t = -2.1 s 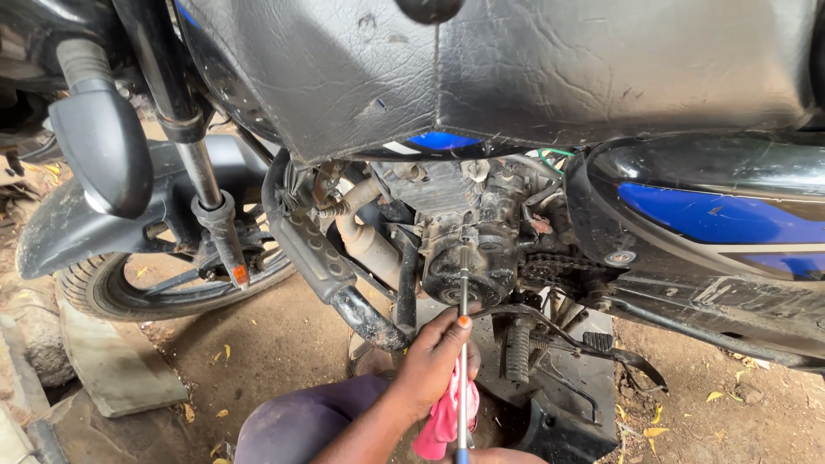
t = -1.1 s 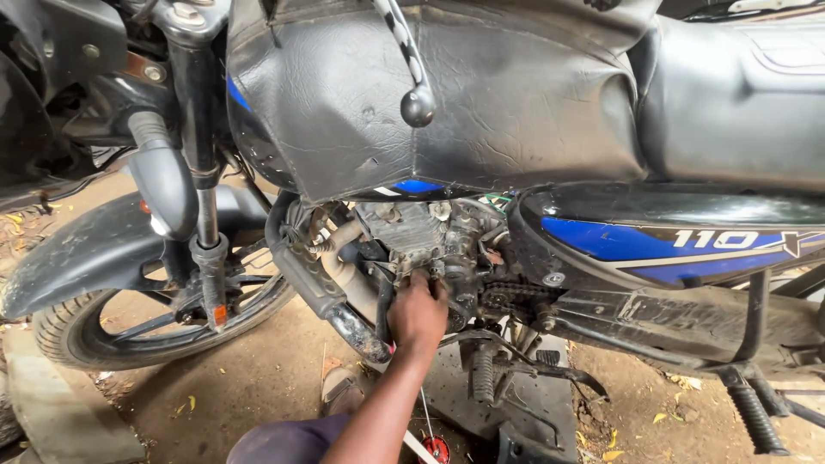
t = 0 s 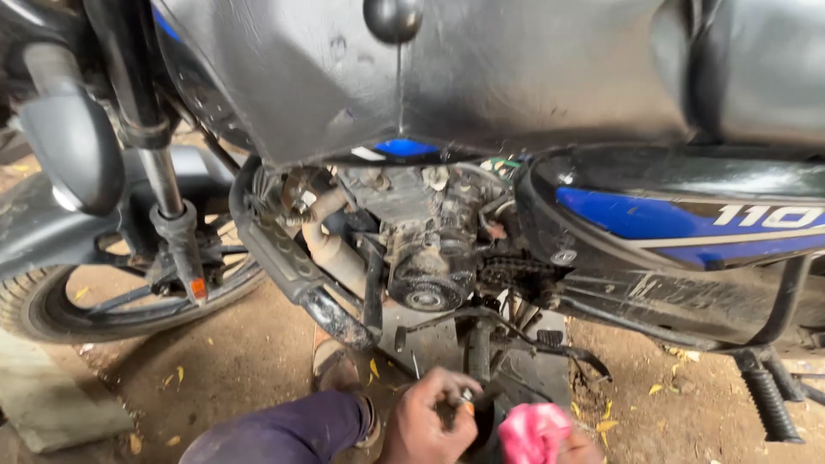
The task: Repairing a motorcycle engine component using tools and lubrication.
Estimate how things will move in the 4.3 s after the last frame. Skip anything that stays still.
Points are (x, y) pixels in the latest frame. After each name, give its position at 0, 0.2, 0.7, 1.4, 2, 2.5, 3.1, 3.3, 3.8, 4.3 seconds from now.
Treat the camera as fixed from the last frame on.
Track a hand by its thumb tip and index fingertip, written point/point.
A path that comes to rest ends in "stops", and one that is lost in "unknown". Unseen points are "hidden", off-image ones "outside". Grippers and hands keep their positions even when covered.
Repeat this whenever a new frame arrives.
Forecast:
pink cloth rag: (535, 433) (521, 438) (538, 434) (544, 445) (545, 453) (534, 448) (509, 428) (517, 421) (509, 423) (526, 422)
small metal bolt: (465, 396) hidden hidden hidden hidden hidden hidden (488, 420) hidden hidden
left hand: (469, 408)/(459, 401) (507, 436)/(498, 413) (505, 428)/(486, 445) outside/(492, 457) (515, 432)/(503, 443) (512, 435)/(498, 434) (483, 409)/(465, 418) (485, 404)/(473, 411) (491, 404)/(490, 404) (498, 403)/(480, 423)
right hand: (547, 427)/(531, 419) (515, 436)/(516, 410) (530, 436)/(526, 417) (547, 423)/(531, 433) (535, 447)/(549, 441) (539, 424)/(527, 428) (501, 437)/(498, 411) (508, 423)/(510, 396) (503, 436)/(499, 405) (516, 426)/(517, 403)

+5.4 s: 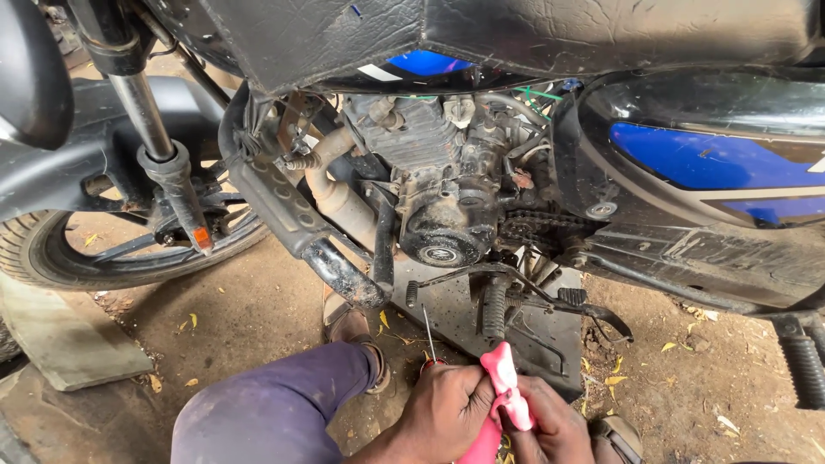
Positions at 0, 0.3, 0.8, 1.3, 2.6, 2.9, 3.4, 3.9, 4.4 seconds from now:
pink cloth rag: (500, 397) (517, 399) (524, 393) (513, 389) (515, 389) (519, 388) (539, 397) (547, 386) (520, 387)
left hand: (500, 377)/(491, 394) (504, 398)/(487, 403) (502, 404)/(497, 384) (498, 389)/(492, 391) (498, 385)/(502, 406) (501, 387)/(487, 384) (520, 428)/(515, 391) (512, 393)/(487, 407) (502, 389)/(503, 380)
right hand: (503, 410)/(502, 378) (514, 416)/(505, 396) (523, 406)/(510, 376) (515, 415)/(514, 403) (526, 416)/(514, 392) (526, 405)/(526, 371) (534, 400)/(523, 387) (548, 396)/(552, 360) (522, 398)/(514, 369)

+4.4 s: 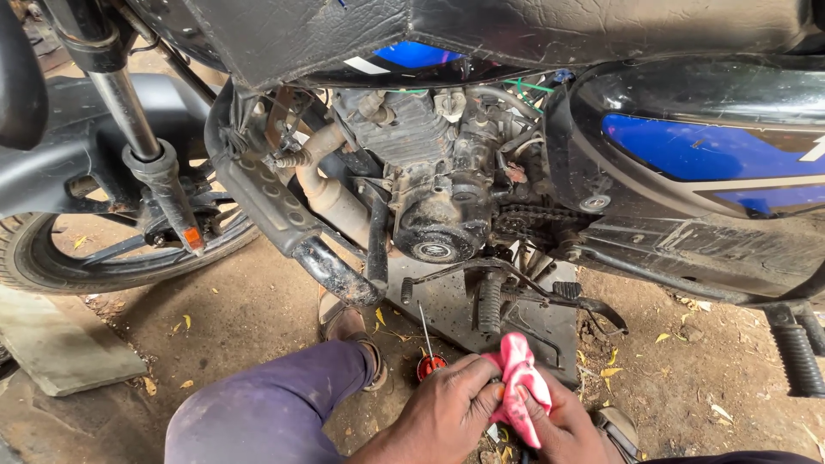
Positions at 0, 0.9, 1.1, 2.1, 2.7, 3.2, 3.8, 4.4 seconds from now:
pink cloth rag: (518, 384) (529, 389) (541, 371) (430, 353) (436, 344) stops
small metal bolt: (512, 390) (500, 382) (500, 363) (442, 306) (453, 304) (447, 300) (442, 299) (439, 298)
red oil can with long spout: (431, 367) (431, 367) (431, 367) (431, 367) (453, 374) (570, 381) (571, 360) (567, 359)
left hand: (499, 386)/(500, 377) (503, 382)/(494, 381) (492, 366)/(490, 364) (432, 314)/(431, 295) (443, 313)/(440, 299) (437, 306)/(433, 298) stops
right hand: (520, 395)/(512, 366) (529, 389)/(512, 375) (560, 366)/(543, 348) (433, 401)/(439, 391) (452, 385)/(448, 395) (635, 389)/(628, 387) (642, 363)/(628, 373) (637, 357)/(623, 367)

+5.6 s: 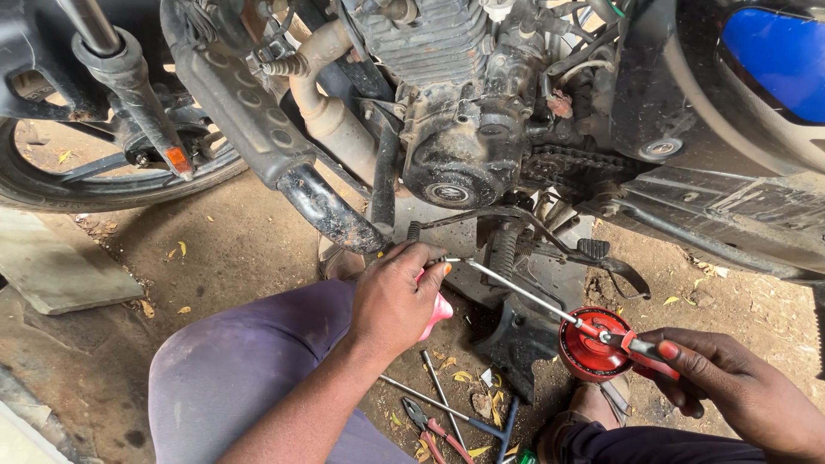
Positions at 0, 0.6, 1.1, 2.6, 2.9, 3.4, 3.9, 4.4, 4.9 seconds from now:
pink cloth rag: (436, 311) (436, 310) (436, 310) (434, 315) (435, 315) (433, 313) (431, 313) (430, 313) (477, 285)
small metal bolt: (450, 260) (451, 260) (452, 259) (454, 262) (454, 266) (451, 266) (451, 267) (450, 266) (482, 211)
red oil can with long spout: (597, 343) (597, 343) (600, 342) (600, 341) (598, 343) (597, 342) (598, 343) (602, 345) (613, 354)
left hand: (444, 267)/(439, 257) (444, 268)/(439, 256) (443, 266)/(437, 256) (446, 262)/(436, 266) (448, 259)/(428, 274) (446, 256)/(421, 276) (445, 255)/(421, 275) (442, 252)/(421, 274) (480, 234)/(469, 217)
right hand: (667, 344)/(646, 353) (670, 345)/(642, 353) (673, 343)/(653, 359) (675, 346)/(657, 358) (672, 348)/(649, 356) (671, 347)/(646, 352) (672, 347)/(646, 354) (676, 349)/(654, 359) (641, 351)/(633, 361)

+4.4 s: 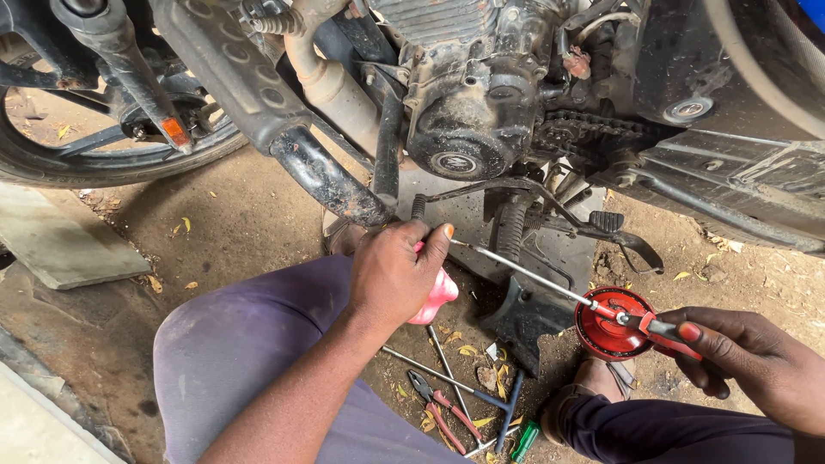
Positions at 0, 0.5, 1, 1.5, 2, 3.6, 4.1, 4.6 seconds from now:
T-handle socket wrench with blue handle: (447, 379) (447, 379) (447, 379) (447, 379) (447, 379) hidden hidden (498, 284)
pink cloth rag: (437, 291) (485, 262) (493, 195) (489, 180) (528, 253) (368, 320) (398, 367) (483, 342)
small metal bolt: (458, 242) (491, 184) (483, 112) (487, 112) hidden hidden hidden hidden
red oil can with long spout: (614, 324) (613, 331) (608, 340) (606, 346) (483, 330) (445, 330) stops
left hand: (449, 228)/(427, 251) (489, 209)/(478, 191) (482, 127)/(470, 125) (491, 117)/(475, 112) (568, 169)/(535, 183) (476, 327)/(448, 325) (448, 336)/(406, 351) (502, 248)/(523, 257)
right hand: (689, 327)/(665, 338) (654, 330)/(644, 339) (645, 339)/(641, 337) (646, 350)/(638, 346) (482, 324)/(479, 342) unknown

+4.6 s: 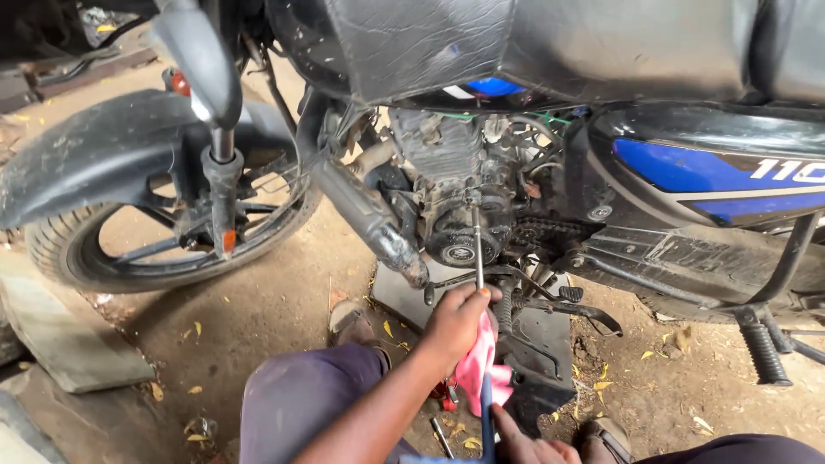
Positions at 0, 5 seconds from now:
T-handle socket wrench with blue handle: (483, 329) (466, 294)
pink cloth rag: (480, 367) (471, 338)
left hand: (484, 294)/(499, 299) (481, 266)/(491, 262)

